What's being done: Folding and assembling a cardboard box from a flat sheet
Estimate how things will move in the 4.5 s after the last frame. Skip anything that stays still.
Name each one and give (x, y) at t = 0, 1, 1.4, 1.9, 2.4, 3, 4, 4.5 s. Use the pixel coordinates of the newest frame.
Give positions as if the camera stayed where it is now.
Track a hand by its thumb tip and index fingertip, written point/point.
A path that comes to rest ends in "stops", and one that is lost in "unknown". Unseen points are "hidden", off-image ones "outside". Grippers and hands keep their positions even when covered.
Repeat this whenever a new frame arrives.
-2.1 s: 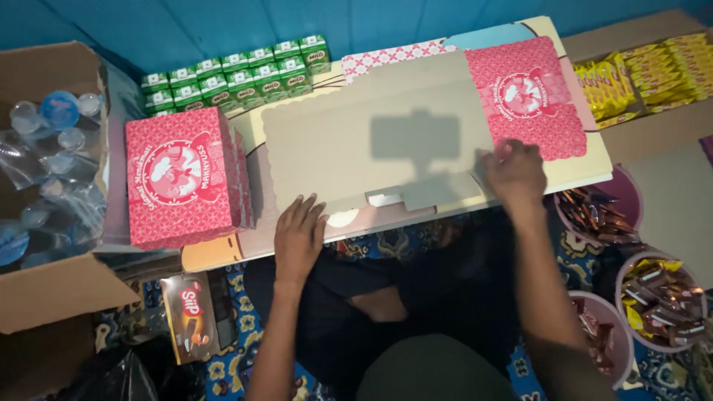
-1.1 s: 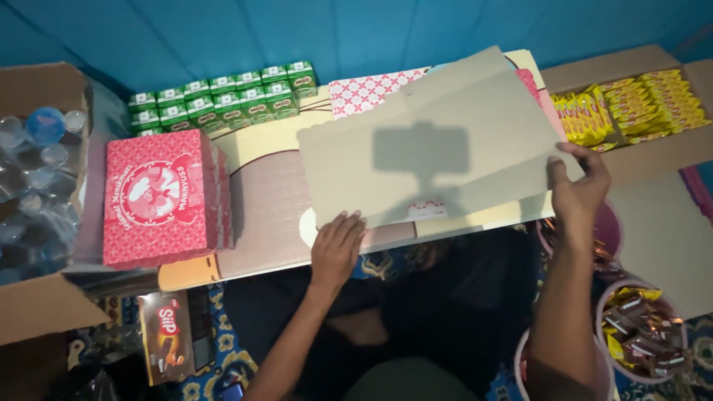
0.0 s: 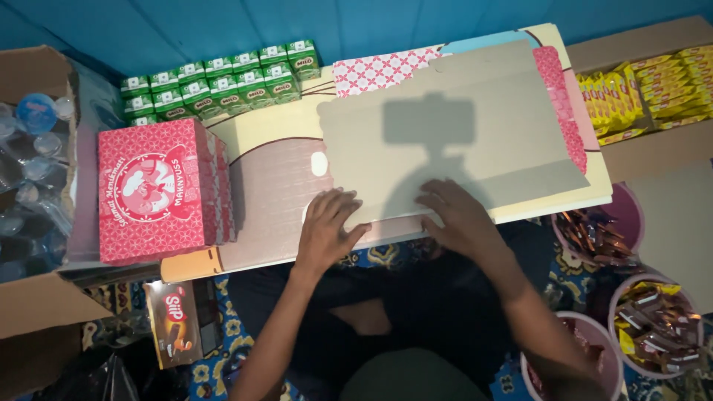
left hand: (371, 226)/(361, 203) (370, 223)/(364, 209) (369, 221)/(364, 208) (376, 216)/(367, 206) (369, 207)/(364, 204) (362, 206)/(360, 201) (375, 211)/(369, 200) (379, 200)/(376, 193)
right hand: (421, 218)/(419, 194) (437, 200)/(431, 183) (423, 217)/(424, 198) (422, 197)/(419, 192) (425, 197)/(423, 193) (426, 193)/(422, 192) (418, 198)/(418, 192) (408, 194)/(404, 192)

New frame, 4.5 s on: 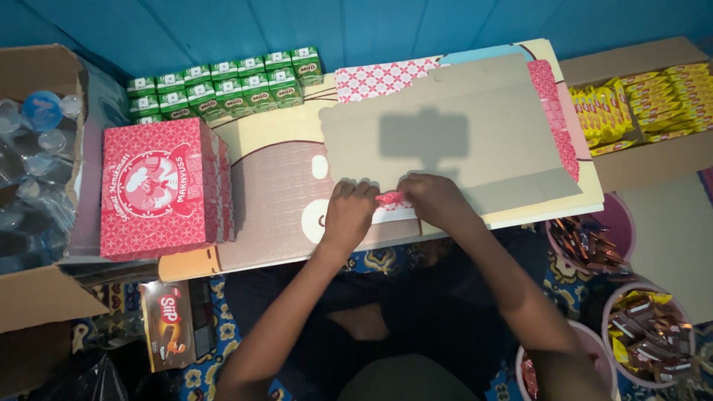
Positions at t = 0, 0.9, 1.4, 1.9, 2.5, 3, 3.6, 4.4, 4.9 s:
left hand: (379, 203)/(376, 196) (363, 219)/(349, 174) (356, 210)/(350, 174) stops
right hand: (407, 198)/(403, 196) (383, 205)/(382, 202) (381, 203)/(380, 203) (371, 197)/(374, 197) (413, 192)/(413, 185) (428, 191)/(424, 187) (414, 197)/(415, 190) (386, 210)/(386, 200) (385, 207)/(384, 199)

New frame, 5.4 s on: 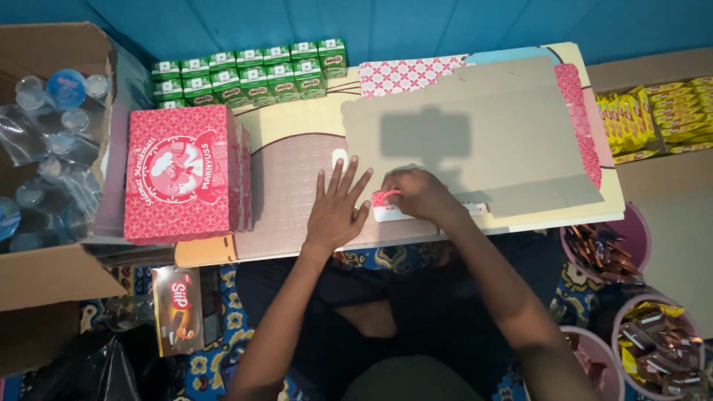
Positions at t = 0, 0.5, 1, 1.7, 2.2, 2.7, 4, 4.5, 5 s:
left hand: (368, 205)/(372, 170) (366, 197)/(369, 168) (402, 222)/(401, 219) (395, 194)/(401, 192) (397, 209)/(401, 206) (394, 202)/(394, 199) (392, 199)/(396, 197) (395, 205)/(397, 202) (391, 197)/(396, 192)
right hand: (384, 198)/(386, 195) (436, 203)/(432, 194) (444, 215)/(447, 213) (442, 190)/(441, 187) (436, 203)/(436, 199) (434, 198)/(434, 197) (435, 195)/(436, 196) (429, 201)/(433, 197) (429, 193)/(430, 191)

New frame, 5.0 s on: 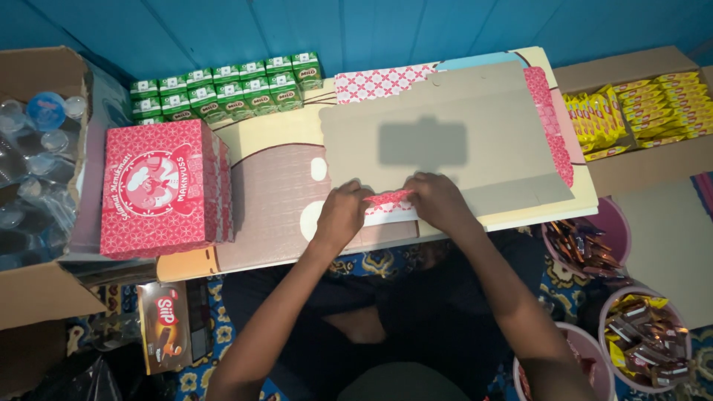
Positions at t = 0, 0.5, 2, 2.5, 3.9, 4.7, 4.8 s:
flat cardboard box sheet with pink printed underside: (437, 140) (436, 142) (431, 147) (430, 145) (427, 157) stops
left hand: (370, 203)/(374, 198) (375, 207)/(374, 205) (356, 224)/(339, 186) (355, 229)/(337, 186) (349, 229)/(337, 200) (342, 207)/(343, 200) (342, 207)/(342, 200)
right hand: (407, 197)/(408, 195) (409, 202)/(409, 202) (369, 199)/(368, 198) (374, 227)/(369, 209) (332, 181)/(339, 148) (335, 178)/(340, 148) (336, 176)/(340, 147)

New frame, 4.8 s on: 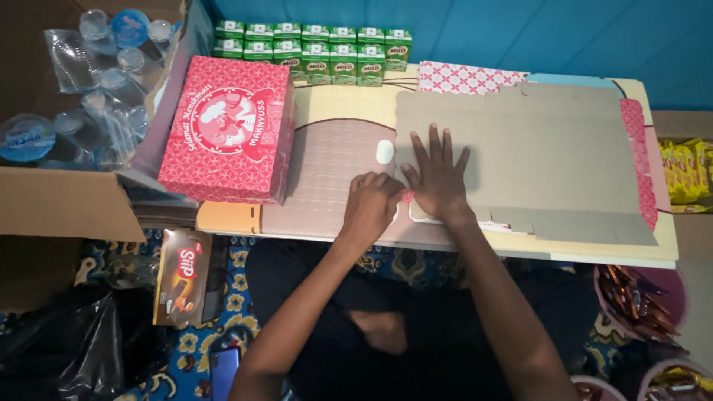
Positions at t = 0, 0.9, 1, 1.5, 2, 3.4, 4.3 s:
flat cardboard box sheet with pink printed underside: (516, 163) (518, 160) (518, 159) (518, 159) (518, 158) (521, 149) (524, 147)
left hand: (403, 198)/(404, 191) (400, 199)/(403, 194) (402, 206)/(404, 202) (398, 198)/(397, 193) (405, 203)/(402, 197) (422, 217)/(422, 200) (434, 202)/(424, 194)
right hand: (403, 165)/(413, 136) (407, 164)/(413, 135) (407, 165)/(413, 136) (407, 165)/(414, 136) (407, 164)/(414, 136) (488, 226)/(486, 205) (493, 205)/(492, 199)

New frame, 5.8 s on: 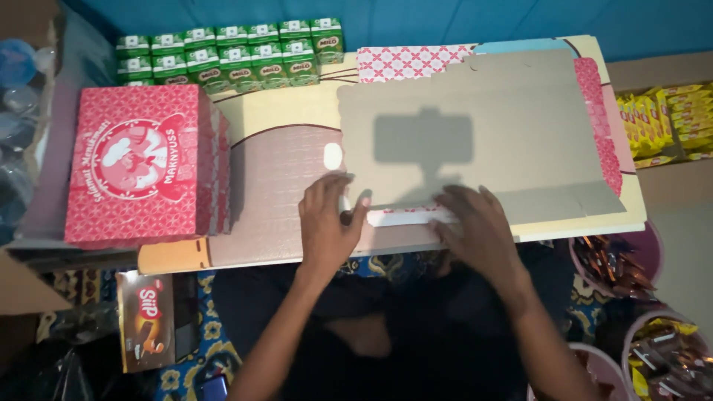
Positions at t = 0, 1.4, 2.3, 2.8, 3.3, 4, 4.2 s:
flat cardboard box sheet with pink printed underside: (470, 138) (473, 152) (480, 147) stops
left hand: (369, 202)/(352, 181) (343, 155)/(333, 135) (352, 151)/(340, 127) (371, 143)/(359, 118) (340, 155)/(336, 133) (351, 133)/(350, 116) (353, 129)/(353, 110)
right hand: (434, 226)/(436, 196) (367, 147)/(367, 115) (367, 146)/(367, 114) (366, 152)/(364, 113) (366, 146)/(364, 113) (371, 141)/(360, 103) (368, 138)/(359, 103)

